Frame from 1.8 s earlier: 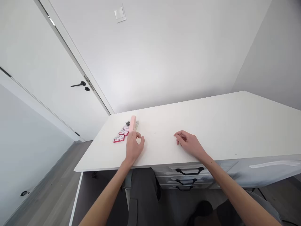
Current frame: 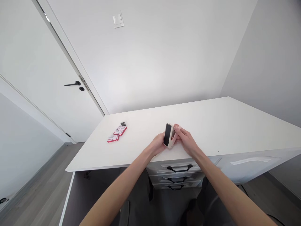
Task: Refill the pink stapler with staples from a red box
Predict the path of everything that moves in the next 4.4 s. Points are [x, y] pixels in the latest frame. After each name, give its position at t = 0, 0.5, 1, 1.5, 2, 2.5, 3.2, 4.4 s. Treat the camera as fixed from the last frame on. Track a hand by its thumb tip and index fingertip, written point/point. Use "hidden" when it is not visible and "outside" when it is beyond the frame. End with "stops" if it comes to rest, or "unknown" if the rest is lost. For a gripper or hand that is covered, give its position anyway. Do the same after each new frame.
pink and cream stapler: [170, 136] [164, 132] [160, 133] [161, 132] [163, 133] [166, 134] stops
left hand: [173, 131]/[176, 137] [162, 132]/[162, 128] [161, 135]/[160, 136] [161, 135]/[159, 136] [163, 137]/[160, 137] [165, 138]/[161, 134] [163, 137]/[158, 132] [120, 141]/[111, 135]
right hand: [176, 127]/[172, 133] [164, 129]/[166, 130] [158, 132]/[160, 133] [160, 130]/[162, 132] [164, 125]/[165, 126] [173, 126]/[174, 129] [178, 135]/[181, 131] [180, 132]/[182, 130]

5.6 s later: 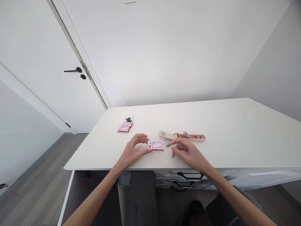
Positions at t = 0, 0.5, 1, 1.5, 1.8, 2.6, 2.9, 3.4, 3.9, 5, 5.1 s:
red and white staple box: [156, 146] [161, 146] [164, 145] [164, 146] [164, 145] [166, 144] [166, 146] [163, 149] [164, 153] [121, 137] [121, 136]
left hand: [152, 150]/[148, 138] [158, 152]/[154, 139] [156, 150]/[156, 141] [153, 147]/[157, 143] [153, 148]/[158, 144] [156, 149]/[157, 142] [159, 152]/[158, 146] [160, 154]/[153, 151] [163, 163]/[156, 153] [118, 131]/[115, 133] [117, 132]/[114, 133]
right hand: [173, 147]/[169, 147] [170, 149]/[169, 145] [173, 146]/[172, 142] [174, 147]/[172, 145] [175, 146]/[173, 145] [175, 145]/[174, 141] [175, 144]/[173, 141] [173, 149]/[169, 146] [171, 154]/[167, 151] [172, 150]/[169, 149] [172, 151]/[169, 149]

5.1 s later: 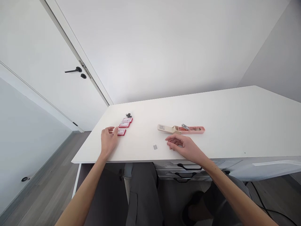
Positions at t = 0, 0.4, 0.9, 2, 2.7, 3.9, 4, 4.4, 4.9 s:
small strip of staples: [155, 147] [155, 147] [158, 143] [194, 113] [191, 116] [186, 119] [184, 122] [181, 125] [180, 125]
left hand: [117, 127]/[114, 128] [137, 131]/[137, 128] [154, 126]/[159, 121] [156, 132]/[164, 126] [155, 132]/[164, 127] stops
right hand: [168, 143]/[166, 142] [156, 150]/[156, 143] [157, 143]/[159, 143] [195, 115]/[195, 114] [192, 116]/[191, 114] [187, 121]/[186, 118] [187, 123]/[184, 122] [187, 124]/[182, 124] [184, 124]/[179, 126]

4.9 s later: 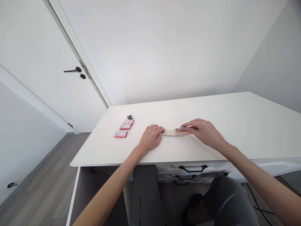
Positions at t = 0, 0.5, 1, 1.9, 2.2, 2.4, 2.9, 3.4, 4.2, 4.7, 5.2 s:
small strip of staples: [183, 127] [183, 127] [184, 127] [190, 121] [189, 123] [189, 124] [187, 127] [188, 127] [184, 128] stops
right hand: [187, 126]/[182, 128] [187, 126]/[184, 128] [183, 129]/[185, 128] [188, 123]/[187, 121] [189, 123]/[188, 122] [189, 126]/[188, 124] [190, 128]/[187, 126] [188, 126]/[188, 125] [187, 128]/[186, 129] stops

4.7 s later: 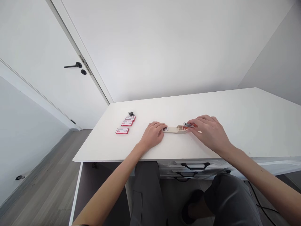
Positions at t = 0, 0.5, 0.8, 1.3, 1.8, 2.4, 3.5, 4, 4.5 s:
pink and cream stapler: [182, 129] [182, 129] [182, 129] [181, 129] [182, 129] [182, 128] [166, 126] [163, 125] [132, 123]
left hand: [161, 131]/[168, 127] [161, 131]/[168, 127] [161, 131]/[168, 128] [161, 131]/[168, 128] [161, 131]/[168, 128] [161, 133]/[168, 127] [155, 128]/[160, 117] [160, 126]/[162, 123] [131, 125]/[131, 120]
right hand: [189, 126]/[188, 127] [191, 125]/[189, 126] [194, 125]/[189, 126] [194, 126]/[188, 125] [201, 123]/[198, 118] [193, 120]/[192, 116] [169, 128]/[164, 121] [196, 129]/[194, 123] [197, 130]/[193, 127]

